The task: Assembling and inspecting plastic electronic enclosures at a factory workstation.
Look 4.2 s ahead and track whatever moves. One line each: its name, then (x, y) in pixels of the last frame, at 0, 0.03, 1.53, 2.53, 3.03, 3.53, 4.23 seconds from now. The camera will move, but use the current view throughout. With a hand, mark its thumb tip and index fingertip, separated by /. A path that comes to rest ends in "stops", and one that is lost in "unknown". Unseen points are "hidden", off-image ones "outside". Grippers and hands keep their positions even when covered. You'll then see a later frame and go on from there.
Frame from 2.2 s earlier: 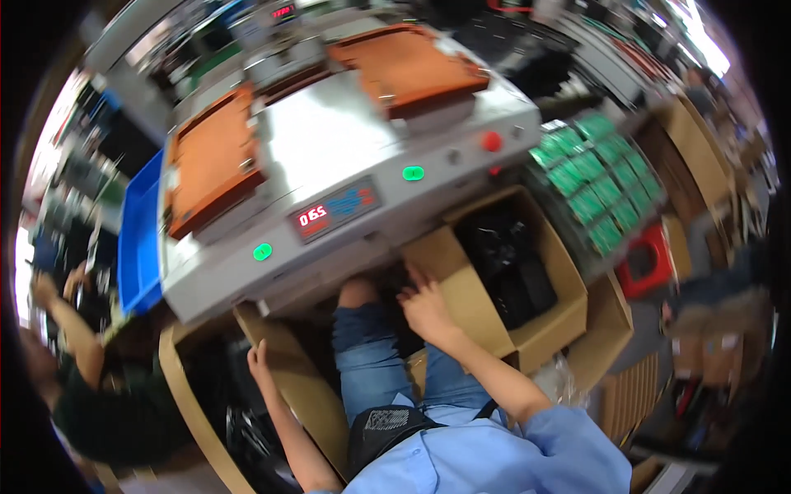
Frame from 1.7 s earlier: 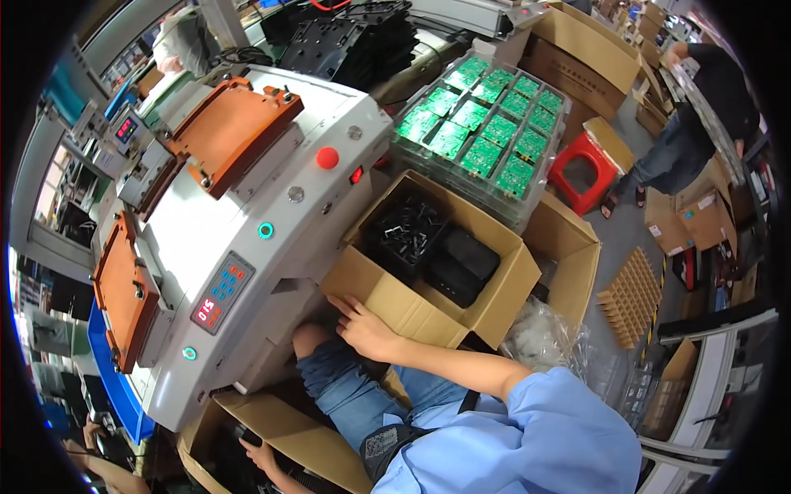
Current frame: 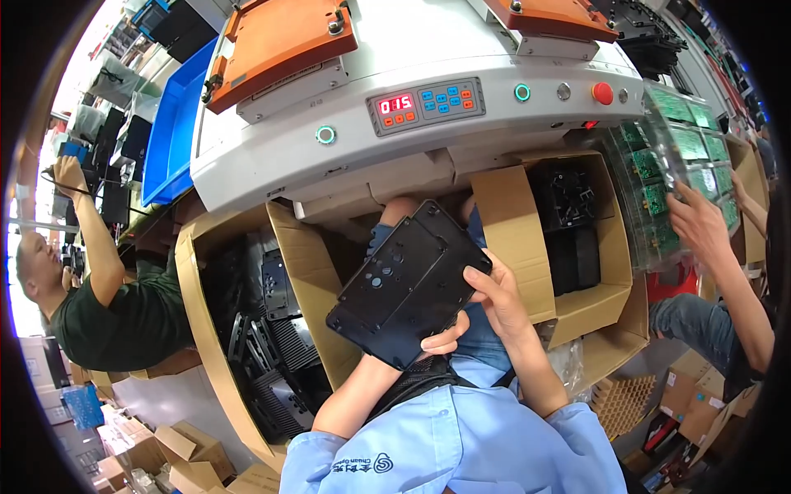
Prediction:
black ribbed enclosure shell: (408, 284) (410, 282) (434, 276) (377, 278) (413, 293) (420, 300) (435, 257)
small light guide insert: hidden hidden (573, 203) (478, 276) (436, 267) (422, 277) (483, 244)
left hand: (411, 271)/(475, 287) (409, 271)/(471, 283) (417, 279)/(412, 259) (382, 282)/(439, 281) (412, 304)/(457, 307) (410, 317)/(460, 305) (404, 305)/(418, 282)
right hand: (467, 272)/(462, 263) (470, 270)/(465, 260) (576, 203)/(581, 201) (494, 285)/(496, 274) (452, 273)/(439, 260) (441, 285)/(426, 267) (483, 247)/(473, 243)

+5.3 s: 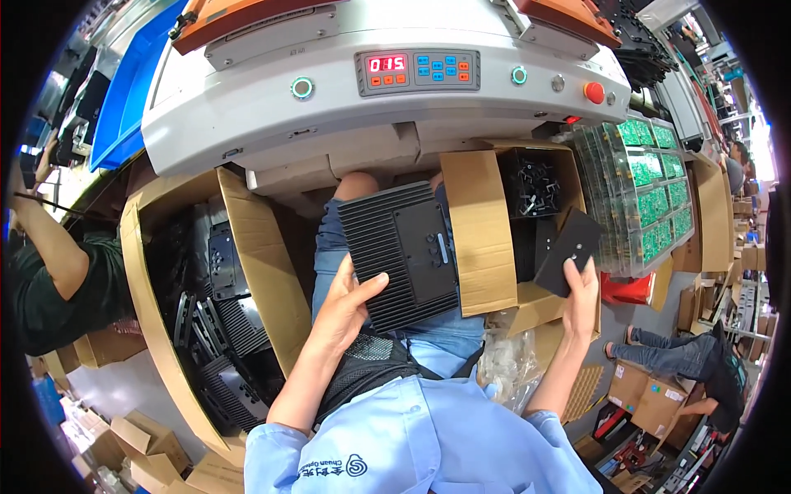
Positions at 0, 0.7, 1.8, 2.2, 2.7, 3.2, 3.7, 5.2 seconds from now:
black ribbed enclosure shell: (398, 254) (401, 257) outside outside outside outside outside outside
black ribbed enclosure shell: (224, 261) (224, 261) (224, 261) (224, 261) (224, 261) (224, 261) (224, 261) (234, 248)
black cover plate with icons: (569, 252) (433, 253) hidden hidden hidden hidden hidden hidden
left hand: (386, 278)/(376, 243) (392, 290)/(376, 244) (251, 225)/(240, 199) (254, 232)/(240, 206) (255, 233)/(245, 209) (256, 234)/(247, 211) (253, 234)/(248, 213) (230, 234)/(213, 231)
right hand: (565, 262)/(566, 242) (427, 268)/(458, 214) (668, 21)/(648, 4) outside (593, 11)/(591, 5) outside outside (536, 197)/(537, 182)

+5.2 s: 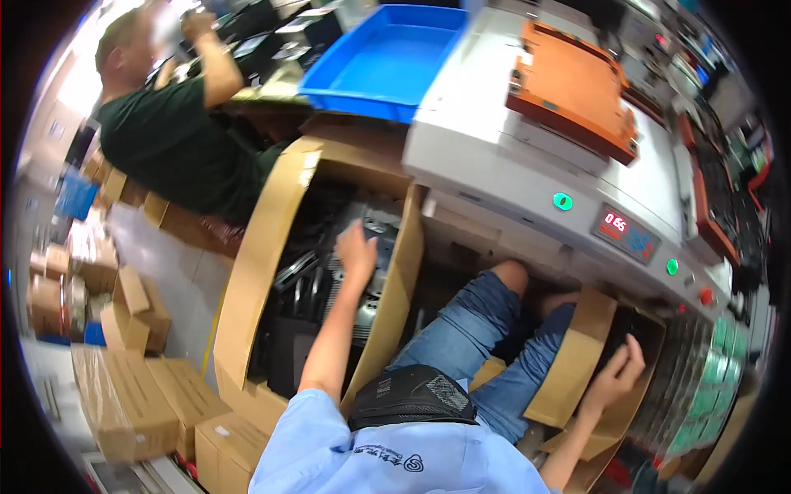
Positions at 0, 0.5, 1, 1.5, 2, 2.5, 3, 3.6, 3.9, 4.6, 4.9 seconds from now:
black ribbed enclosure shell: (373, 249) (326, 239) (353, 280) (451, 313) (444, 324) (437, 323) (470, 332) (457, 329) (454, 335) (455, 344) (460, 341)
small light guide insert: hidden hidden hidden hidden hidden hidden hidden hidden hidden (609, 347) (629, 347)
black cover plate with icons: hidden hidden hidden hidden (607, 387) (612, 383) (567, 355) (620, 399) (607, 393) hidden hidden
left hand: (374, 236)/(359, 223) (326, 221)/(309, 210) (377, 254)/(406, 243) (481, 291)/(532, 299) (467, 296)/(505, 296) (460, 296)/(500, 294) (491, 302)/(528, 291) (474, 302)/(503, 295) (483, 306)/(499, 301) (483, 315)/(503, 315) (487, 314)/(508, 314)
right hand: (627, 347)/(633, 336) (612, 370)/(615, 363) (589, 395)/(613, 391) (586, 395)/(613, 388) (593, 398)/(617, 396) (599, 396)/(622, 394) (552, 398)/(588, 361) (606, 407)/(627, 406) (597, 399)/(616, 398) (600, 351)/(611, 354) (627, 347)/(634, 351)

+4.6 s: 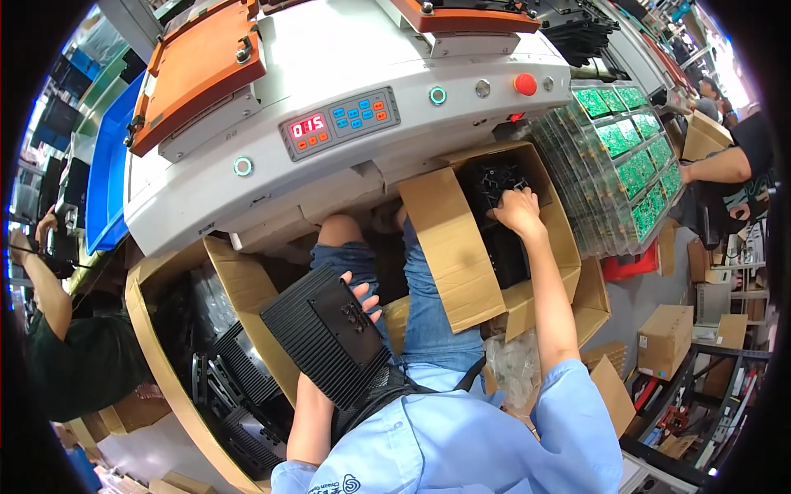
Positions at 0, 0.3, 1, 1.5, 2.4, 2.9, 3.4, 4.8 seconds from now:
black ribbed enclosure shell: (325, 336) (323, 333) (333, 324) (337, 329) (371, 289) (372, 282) (359, 298) (288, 254)
small light guide insert: (497, 206) (508, 197) (368, 290) (375, 313) (400, 273) (406, 260) hidden hidden
black cover plate with icons: hidden hidden (524, 249) (524, 249) (526, 239) (470, 257) (381, 289) (288, 265)
left hand: (321, 297)/(346, 277) (318, 295)/(346, 274) (338, 287)/(352, 252) (348, 299)/(365, 271) (343, 300)/(338, 273) (354, 293)/(349, 267) (344, 312)/(339, 282) (292, 270)/(207, 213)
right hand: (491, 217)/(506, 210) (506, 198)/(516, 196) (375, 300)/(384, 291) (374, 317)/(373, 303) (521, 261)/(543, 241) (476, 292)/(488, 250) (399, 316)/(390, 279) (307, 244)/(323, 182)

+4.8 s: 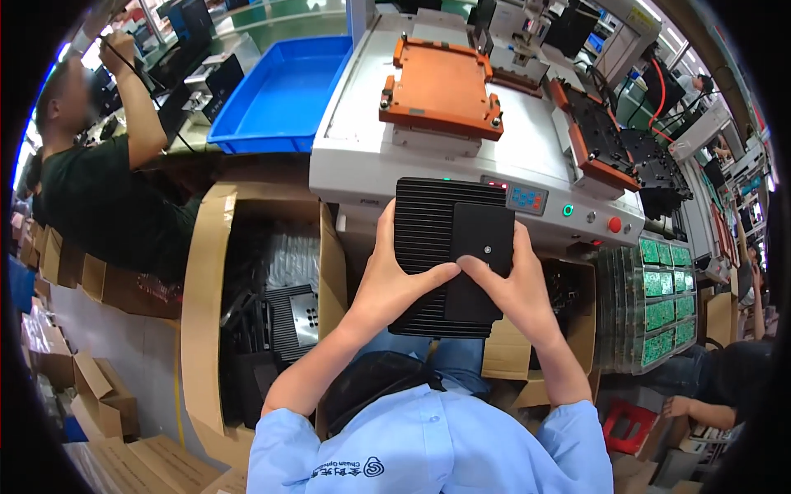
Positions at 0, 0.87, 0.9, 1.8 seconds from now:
black ribbed enclosure shell: (450, 257) (442, 291) (441, 290) (465, 74)
black cover plate with icons: (481, 262) (469, 288) (468, 287) hidden
left hand: (456, 268)/(399, 195) (447, 296)/(404, 241) (446, 296)/(403, 241) (391, 84)/(406, 65)
right hand: (471, 257)/(489, 226) (486, 239)/(484, 259) (487, 239)/(485, 257) (508, 101)/(511, 95)

